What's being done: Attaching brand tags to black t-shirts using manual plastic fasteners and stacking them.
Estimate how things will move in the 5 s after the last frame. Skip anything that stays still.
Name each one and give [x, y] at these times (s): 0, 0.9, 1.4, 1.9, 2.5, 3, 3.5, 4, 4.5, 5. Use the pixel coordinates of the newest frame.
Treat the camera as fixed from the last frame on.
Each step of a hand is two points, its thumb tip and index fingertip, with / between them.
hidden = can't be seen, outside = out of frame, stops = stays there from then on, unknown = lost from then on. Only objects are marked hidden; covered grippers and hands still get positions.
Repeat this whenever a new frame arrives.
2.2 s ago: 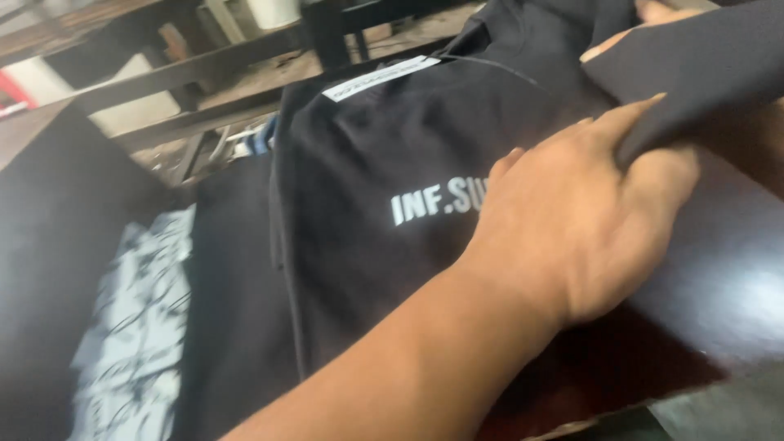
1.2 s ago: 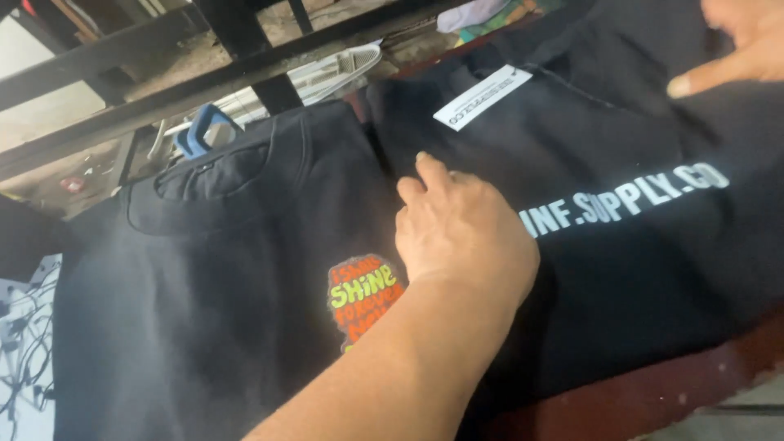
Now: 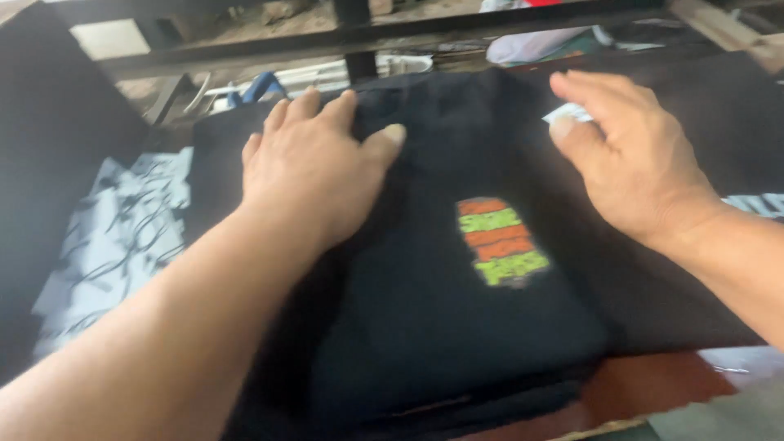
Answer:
white brand tag with black string fastener: hidden hidden [98, 226] [103, 223] [76, 186] [112, 172] [162, 123] [196, 172] [220, 208] [213, 203]
left hand: [396, 136]/[353, 94] [187, 155]/[193, 136] [151, 249]/[74, 266] [68, 231]/[88, 223] [37, 170]/[22, 156] [60, 116]/[71, 100] [114, 52]/[135, 33] [287, 110]/[246, 53] [364, 114]/[351, 109] [328, 89]/[329, 104]
right hand: [564, 123]/[556, 86] [358, 154]/[354, 108] [364, 157]/[354, 109] [358, 158]/[359, 110] [354, 155]/[358, 109] [356, 154]/[358, 111] [136, 148]/[116, 129] [367, 95]/[376, 115] [351, 84]/[368, 104] [373, 82]/[374, 98]

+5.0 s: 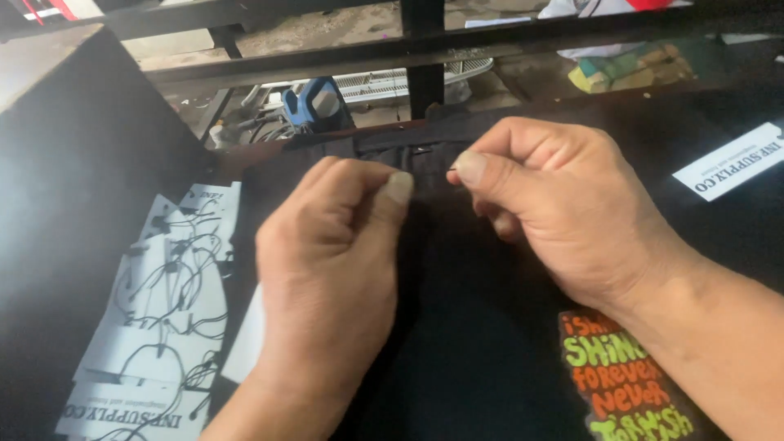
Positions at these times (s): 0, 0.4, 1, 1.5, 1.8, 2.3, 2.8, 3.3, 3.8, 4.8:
black t-shirt with colorful print: [466, 325] [466, 325] [485, 322] [491, 327] [495, 329] [489, 314] [490, 306] [488, 308] [483, 304] [477, 304]
white brand tag with black string fastener: [247, 333] [250, 330] [252, 326] [249, 319] [253, 318] [280, 239] [279, 219] [279, 219] hidden hidden
left hand: [398, 181]/[398, 198] [392, 175]/[402, 201] [372, 188]/[352, 179] [435, 210]/[411, 225] [436, 204]/[420, 226] [379, 129]/[385, 144] [402, 139]/[400, 151] [393, 136]/[395, 151] [406, 144]/[405, 160] [391, 135]/[393, 155]
right hand: [456, 162]/[455, 185] [454, 164]/[453, 194] [465, 163]/[471, 175] [456, 194]/[458, 213] [455, 194]/[458, 218] [426, 156]/[418, 151] [425, 125]/[430, 139] [431, 150]/[434, 148] [423, 133]/[423, 149] [429, 141]/[432, 152]

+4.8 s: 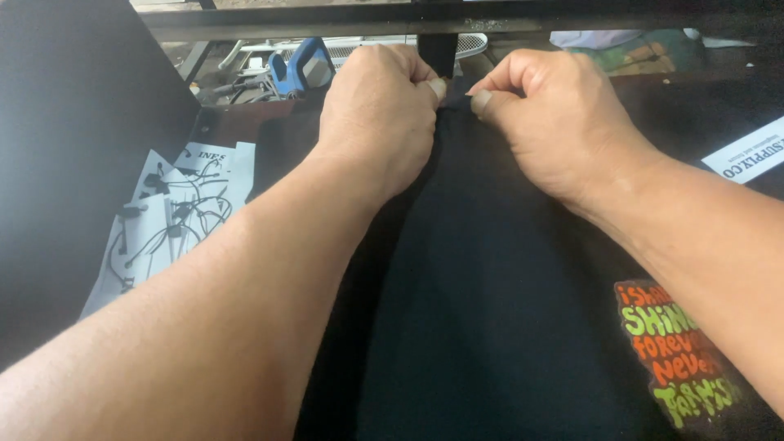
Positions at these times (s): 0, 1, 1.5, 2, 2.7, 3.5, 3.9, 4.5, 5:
left hand: [435, 87]/[435, 110] [427, 82]/[426, 99] [433, 101]/[435, 116] [438, 105]/[436, 122] [436, 101]/[438, 115] [438, 100]/[445, 113] [439, 102]/[439, 118] [445, 103]/[446, 117] [439, 97]/[440, 110]

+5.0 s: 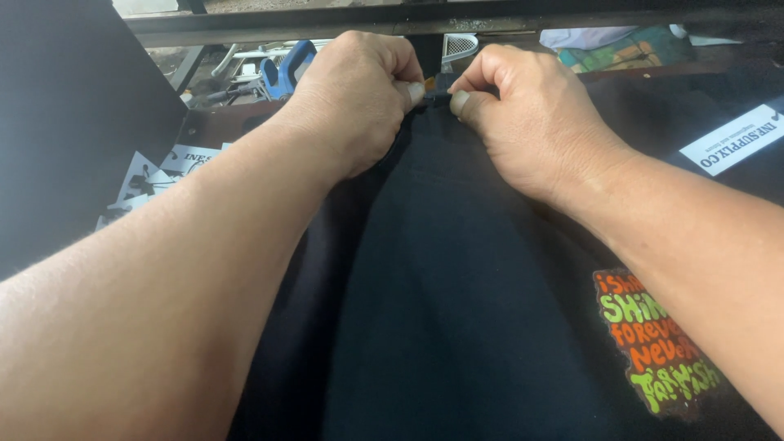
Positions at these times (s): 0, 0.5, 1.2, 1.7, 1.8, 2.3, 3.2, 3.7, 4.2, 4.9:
left hand: [419, 92]/[420, 105] [427, 94]/[426, 103] [432, 84]/[427, 102] [431, 93]/[406, 111] [421, 103]/[413, 114] [427, 89]/[423, 93] [433, 72]/[427, 90] [433, 77]/[424, 87] [424, 96]/[410, 103] [421, 84]/[414, 105]
right hand: [457, 96]/[458, 106] [457, 98]/[457, 106] [454, 100]/[455, 103] [458, 99]/[456, 104] [459, 98]/[455, 105] [478, 109]/[465, 105] [454, 104]/[456, 106] stops

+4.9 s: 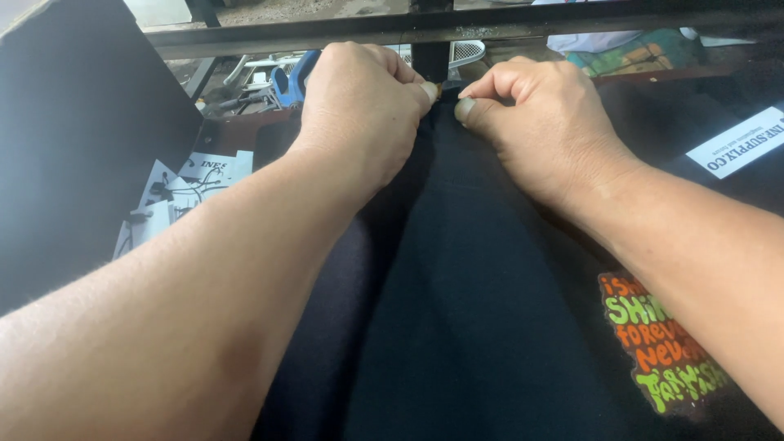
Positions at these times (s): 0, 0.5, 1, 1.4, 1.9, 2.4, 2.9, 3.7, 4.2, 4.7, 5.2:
left hand: [429, 93]/[423, 113] [443, 86]/[432, 107] [427, 93]/[424, 100] [432, 91]/[426, 103] [440, 87]/[439, 105] [450, 84]/[450, 96] [410, 115]/[420, 116] [419, 80]/[410, 95] [433, 88]/[419, 102] [419, 98]/[408, 109] [424, 88]/[413, 105]

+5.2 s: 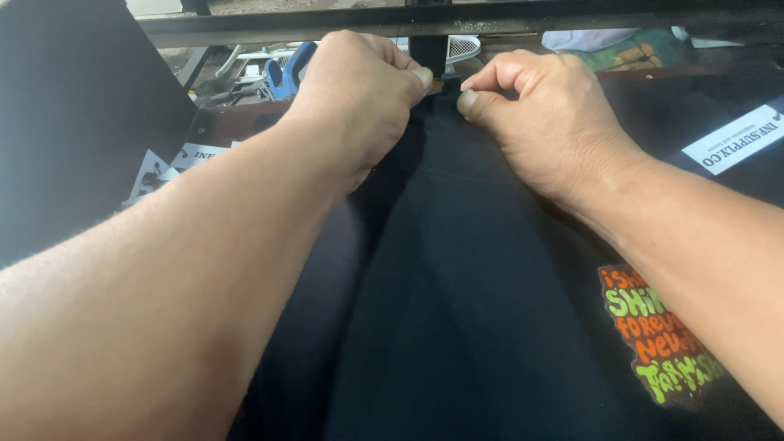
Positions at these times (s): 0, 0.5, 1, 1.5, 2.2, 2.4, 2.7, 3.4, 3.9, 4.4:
black t-shirt with colorful print: [466, 269] [465, 268] [460, 275] [470, 270] [472, 266] [475, 267] [476, 270] stops
left hand: [425, 78]/[414, 95] [397, 44]/[404, 66] [406, 25]/[397, 58] [418, 36]/[414, 63] [382, 115]/[395, 109] [378, 126]/[383, 124] [409, 111]/[416, 103] [393, 139]/[403, 136] [406, 104]/[422, 99] [411, 83]/[422, 102]
right hand: [464, 97]/[462, 107] [469, 83]/[467, 82] [437, 28]/[440, 48] [461, 36]/[461, 40] [467, 96]/[465, 117] stops

